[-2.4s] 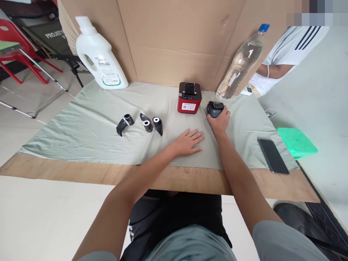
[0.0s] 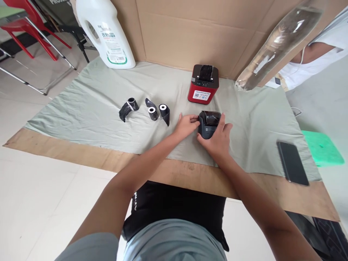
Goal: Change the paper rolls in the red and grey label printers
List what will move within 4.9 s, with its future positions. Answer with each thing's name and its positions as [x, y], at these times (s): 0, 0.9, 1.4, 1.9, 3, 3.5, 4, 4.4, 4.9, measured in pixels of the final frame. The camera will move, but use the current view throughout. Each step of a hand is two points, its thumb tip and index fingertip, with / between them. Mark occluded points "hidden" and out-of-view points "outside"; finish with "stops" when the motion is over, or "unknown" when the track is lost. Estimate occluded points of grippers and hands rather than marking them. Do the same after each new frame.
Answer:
grey label printer: [209, 124] [209, 125] [207, 125] [208, 126] [207, 125] [208, 126] [211, 143] stops
black paper roll with printed tail: hidden hidden hidden hidden [205, 115] [207, 112] [207, 118] [206, 122] [204, 123]
left hand: [198, 122]/[202, 120] [199, 118]/[203, 114] [198, 118]/[201, 110] [198, 114]/[195, 111] [203, 116]/[202, 108] [203, 116]/[203, 111] [205, 124]/[201, 117] [203, 129]/[199, 116] [202, 129]/[202, 118]
right hand: [199, 135]/[223, 114] [199, 134]/[226, 112] [197, 137]/[222, 112] [194, 135]/[222, 113] [195, 137]/[220, 113] [194, 136]/[220, 113] [213, 127]/[214, 116] [211, 127]/[209, 118] [207, 130]/[206, 123]

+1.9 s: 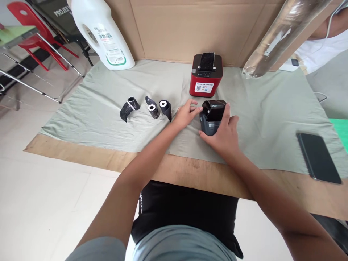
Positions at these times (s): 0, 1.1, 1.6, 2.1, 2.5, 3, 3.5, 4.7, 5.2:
grey label printer: [212, 120] [210, 119] [212, 120] [214, 138] stops
black paper roll with printed tail: hidden [209, 108] [210, 105] [210, 111] [209, 115] [207, 116] [207, 118] [188, 136] [183, 134]
left hand: [202, 108]/[198, 105] [207, 109]/[205, 101] [206, 109]/[206, 104] [208, 117]/[203, 110] [206, 124]/[201, 110] [205, 123]/[205, 111] [202, 121]/[203, 118] [183, 142]/[188, 135] [185, 137]/[182, 131]
right hand: [198, 131]/[228, 104] [199, 133]/[226, 105] [198, 132]/[226, 104] [218, 120]/[218, 108] [215, 121]/[212, 111] [211, 124]/[210, 116] [207, 126]/[210, 114] [198, 136]/[190, 127] [199, 139]/[190, 130]

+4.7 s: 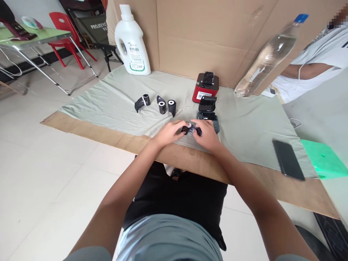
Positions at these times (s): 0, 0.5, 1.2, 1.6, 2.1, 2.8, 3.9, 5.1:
black paper roll with printed tail: [189, 128] [185, 127] [182, 125] [181, 122] [183, 123] [189, 126] [189, 128] [184, 129]
left hand: [184, 133]/[189, 127] [186, 129]/[184, 124] [188, 126]/[187, 114] [183, 124]/[184, 116] [185, 126]/[187, 115] [189, 130]/[192, 120] [191, 135]/[190, 127] [189, 143]/[189, 123]
right hand: [196, 130]/[190, 121] [197, 132]/[190, 124] [192, 137]/[190, 122] [193, 135]/[195, 123] [191, 134]/[193, 121] [189, 129]/[191, 124] [191, 128]/[192, 121] [188, 131]/[187, 130]

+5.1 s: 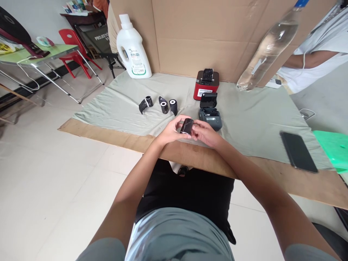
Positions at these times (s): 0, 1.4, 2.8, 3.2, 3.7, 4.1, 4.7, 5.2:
black paper roll with printed tail: [186, 126] [188, 126] [151, 111] [152, 113] [151, 112] stops
black paper roll: [173, 106] [173, 106] [173, 106] [173, 106] [173, 106] [175, 105] [204, 110] [210, 112]
left hand: [192, 139]/[191, 120] [191, 136]/[189, 119] [147, 103]/[146, 110] [149, 106]/[149, 113] [160, 104]/[160, 102] [172, 107]/[175, 100] [201, 110]/[203, 98] [210, 117]/[219, 99]
right hand: [190, 127]/[189, 127] [193, 125]/[198, 128] [191, 129]/[193, 130] [191, 131]/[191, 130] [190, 132]/[190, 130] [191, 132]/[190, 130] [209, 115]/[213, 109] [211, 115]/[211, 108]

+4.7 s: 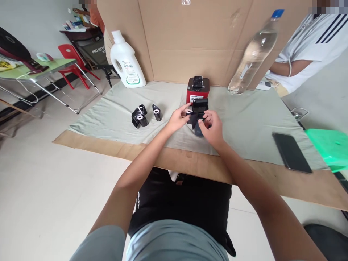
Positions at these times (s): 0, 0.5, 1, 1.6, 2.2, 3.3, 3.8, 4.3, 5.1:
black paper roll: [194, 116] [201, 117] [197, 117] [201, 116] [201, 116] hidden hidden hidden hidden
left hand: [192, 116]/[193, 104] [201, 122]/[209, 105] [200, 120]/[200, 114] [200, 117]/[200, 112] [193, 119]/[197, 113] [200, 128]/[202, 130] [196, 120]/[199, 118] [198, 119]/[198, 113] [198, 118]/[197, 112]
right hand: [200, 121]/[203, 114] [202, 121]/[201, 113] [201, 117]/[202, 113] [204, 118]/[204, 113] [205, 119]/[202, 114] [208, 117]/[209, 113] [207, 117]/[208, 113] [208, 120]/[209, 114] [207, 120]/[210, 116]

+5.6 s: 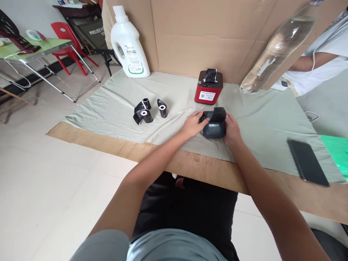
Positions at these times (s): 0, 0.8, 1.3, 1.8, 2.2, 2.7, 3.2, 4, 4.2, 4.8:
red label printer: [209, 86] [209, 86] [209, 86] [209, 86] [209, 86] [209, 86] [209, 86] [212, 92] [209, 111] [210, 113]
grey label printer: [213, 124] [213, 126] [213, 125] [214, 127] [214, 126] [218, 121] [231, 92] [239, 92] stops
left hand: [209, 118]/[205, 111] [211, 122]/[209, 112] [211, 123]/[209, 111] [203, 121]/[205, 119] [201, 124]/[201, 129] [201, 126]/[204, 126] [215, 145]/[223, 137] [200, 109]/[204, 87] [195, 129]/[194, 104] [191, 126]/[196, 113]
right hand: [222, 114]/[220, 113] [219, 119]/[221, 113] [219, 119]/[220, 113] [221, 118]/[222, 113] [226, 119]/[228, 114] [210, 130]/[236, 107] [221, 102]/[244, 84] [209, 104]/[225, 85] [207, 123]/[225, 103] [206, 129]/[223, 109]

